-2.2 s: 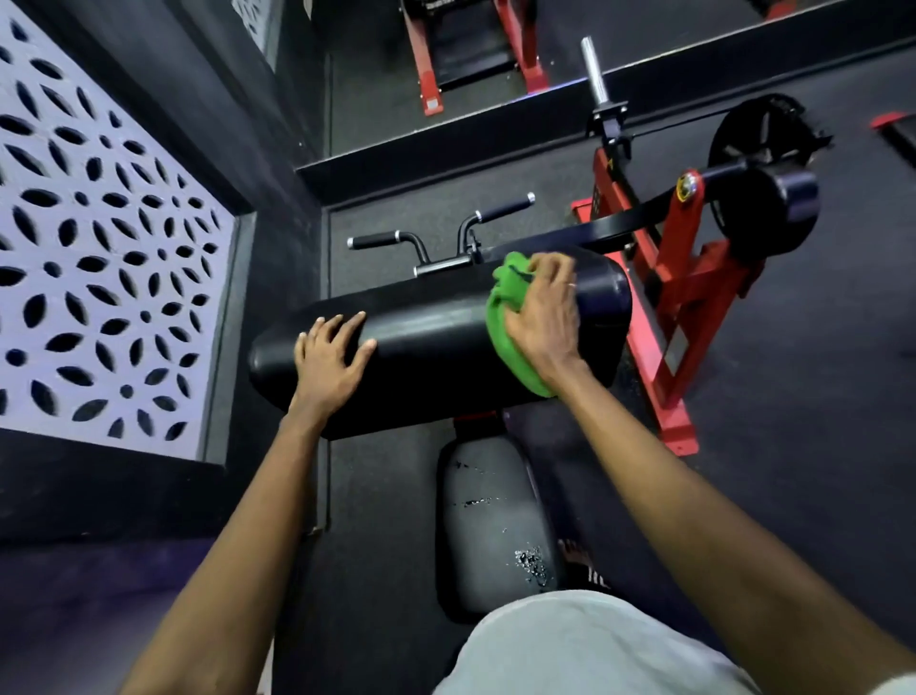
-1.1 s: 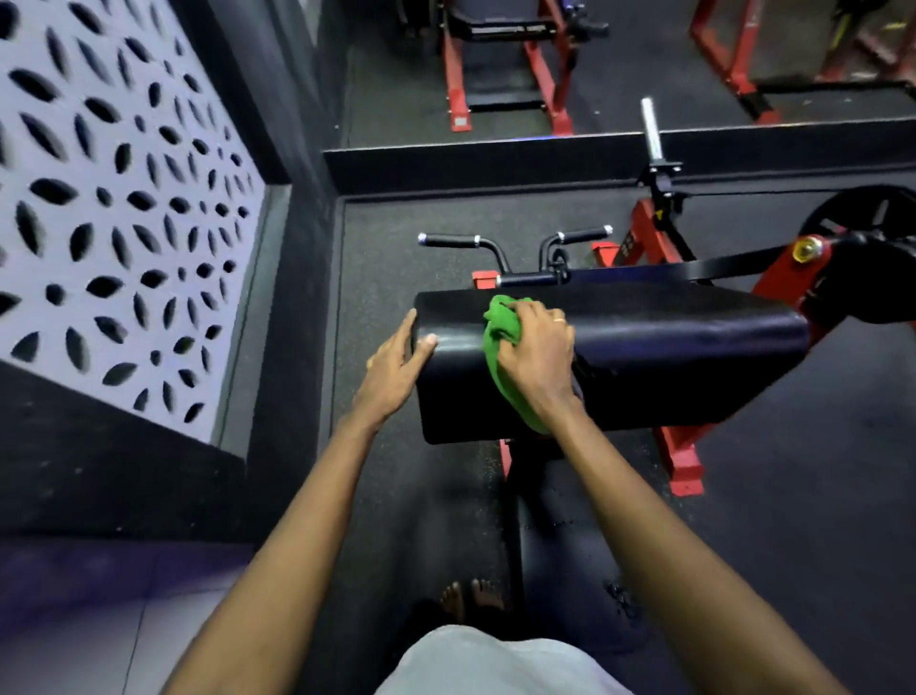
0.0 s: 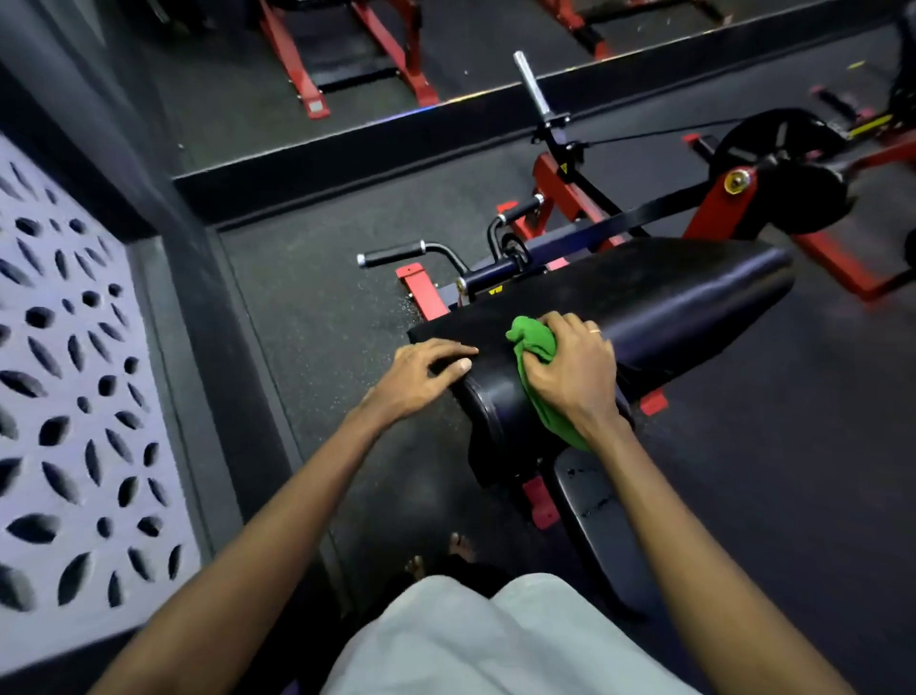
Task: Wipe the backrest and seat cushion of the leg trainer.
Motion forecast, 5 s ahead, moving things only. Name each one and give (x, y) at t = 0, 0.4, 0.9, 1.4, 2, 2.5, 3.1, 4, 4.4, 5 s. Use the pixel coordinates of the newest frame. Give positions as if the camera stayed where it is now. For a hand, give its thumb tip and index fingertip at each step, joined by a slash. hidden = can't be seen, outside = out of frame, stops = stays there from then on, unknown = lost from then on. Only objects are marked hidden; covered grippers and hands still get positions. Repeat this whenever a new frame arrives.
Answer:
green towel: (538, 367) (551, 365) (505, 455) (462, 438) (457, 420) (409, 352) (410, 363) (498, 525) (573, 585) (687, 590)
left hand: (467, 361)/(475, 350) (465, 374)/(493, 351) (473, 386)/(521, 385) (485, 386)/(533, 400) (488, 375)/(535, 403) (465, 379)/(532, 402) (468, 383)/(532, 401) (597, 419)/(608, 413) (667, 432)/(676, 420) (653, 434)/(662, 423)
right hand: (528, 355)/(540, 334) (546, 356)/(573, 344) (540, 453)/(545, 464) (473, 468)/(479, 488) (471, 438)/(478, 449) (421, 373)/(433, 398) (431, 399)/(437, 402) (555, 526)/(557, 541) (625, 567)/(637, 588) (707, 554)/(728, 561)

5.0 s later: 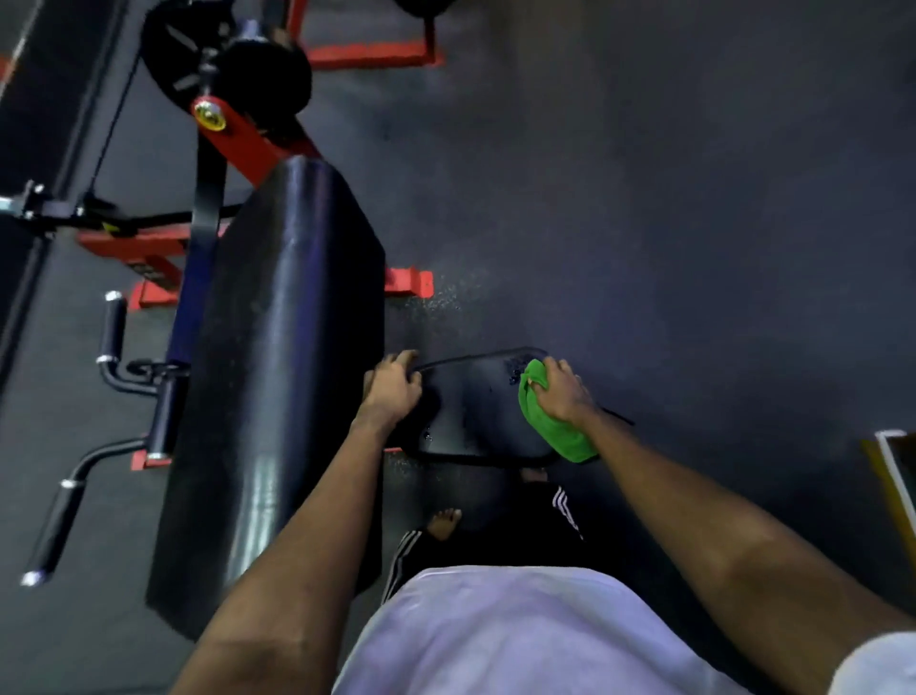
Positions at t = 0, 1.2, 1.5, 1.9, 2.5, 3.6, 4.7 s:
green towel: (551, 418) (492, 374) (446, 391) (442, 416) (423, 395) (445, 392) (475, 442)
left hand: (415, 375)/(412, 354) (491, 436)/(466, 451) (492, 440)/(470, 463) (488, 442)/(471, 464) (487, 441)/(470, 465) (487, 441)/(474, 470) (524, 475)/(509, 466)
right hand: (533, 385)/(546, 367) (513, 391)/(478, 376) (464, 405)/(438, 391) (462, 426)/(433, 418) (439, 401)/(410, 401) (461, 391)/(431, 397) (486, 440)/(466, 457)

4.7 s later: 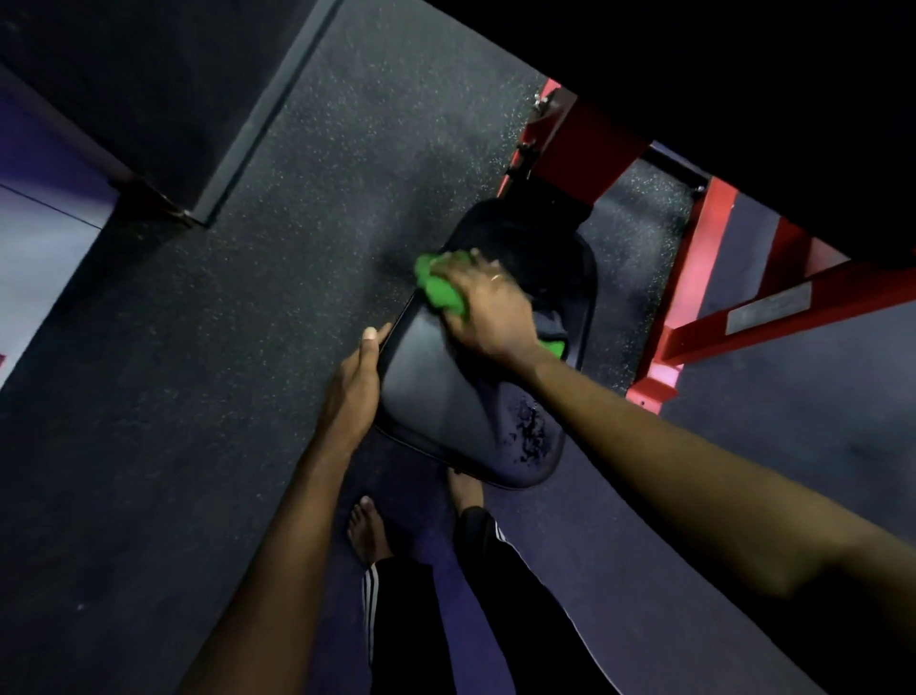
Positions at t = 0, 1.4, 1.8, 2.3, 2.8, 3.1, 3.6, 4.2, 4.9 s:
green towel: (455, 292) (493, 326) (518, 251) (574, 285) (569, 374) (562, 408) (544, 448) (511, 463) (453, 420)
left hand: (370, 330)/(394, 327) (425, 327)/(401, 299) (433, 323)/(403, 296) (430, 323)/(402, 297) (433, 320)/(403, 293) (439, 323)/(404, 293) (435, 323)/(398, 294) (490, 269)/(501, 205) (482, 269)/(500, 199)
right hand: (450, 310)/(441, 269) (499, 359)/(478, 298) (509, 269)/(519, 225) (555, 325)/(580, 285) (569, 356)/(589, 341) (565, 390)/(579, 391) (570, 423)/(573, 442) (544, 452)/(562, 476) (407, 425)/(472, 411)

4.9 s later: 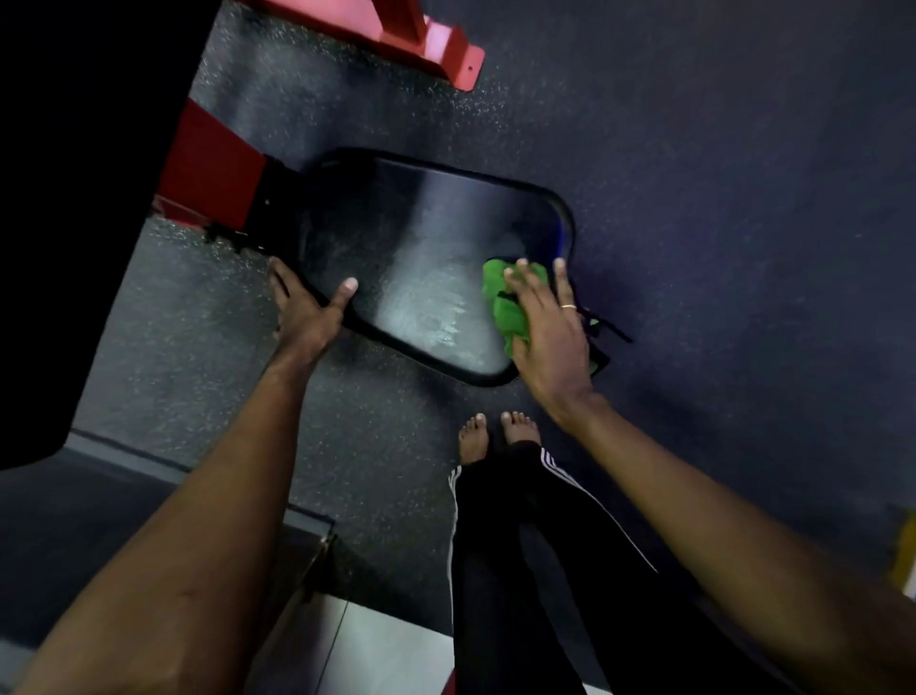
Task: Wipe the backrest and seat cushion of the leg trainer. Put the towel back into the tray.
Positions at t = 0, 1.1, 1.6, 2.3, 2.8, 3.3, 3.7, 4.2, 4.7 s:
green towel: (511, 301) (544, 370) (900, 416) hidden hidden hidden hidden hidden hidden
left hand: (354, 279)/(274, 262) (324, 283)/(307, 267) (558, 148)/(539, 95) unknown
right hand: (517, 345)/(502, 283) (549, 338)/(538, 297) outside unknown

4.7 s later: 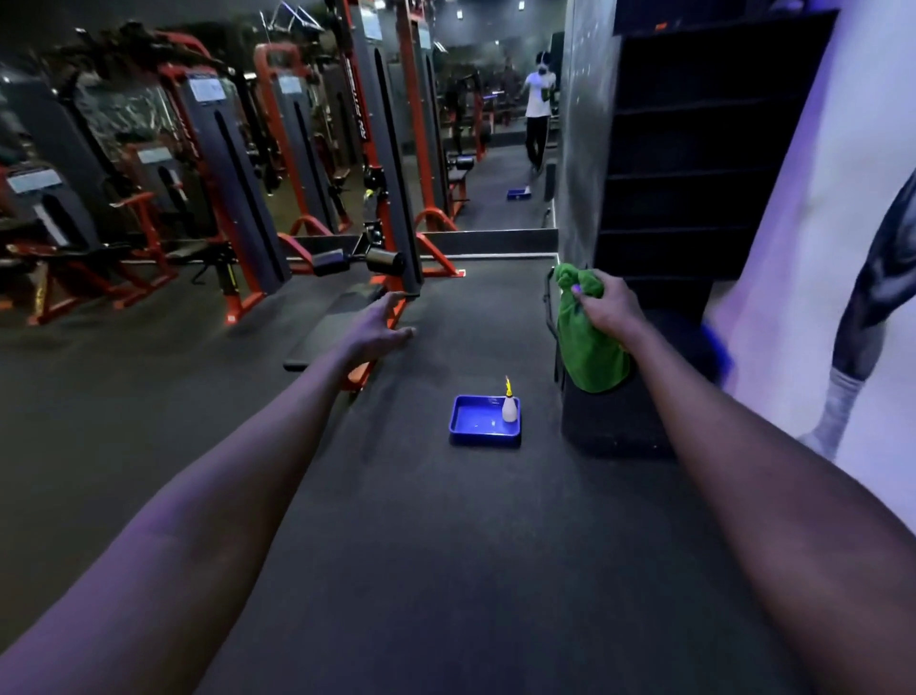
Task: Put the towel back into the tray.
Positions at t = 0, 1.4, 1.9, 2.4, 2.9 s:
green towel: (588, 335) (488, 291) (481, 344) (481, 408) (477, 402)
left hand: (413, 333)/(403, 298) (436, 285)/(433, 281) (444, 338)/(441, 338) (454, 400)/(452, 397) (453, 390)/(452, 387)
right hand: (571, 291)/(577, 279) (484, 276)/(487, 275) (480, 333)/(481, 339) (479, 405)/(480, 402) (480, 401)/(484, 400)

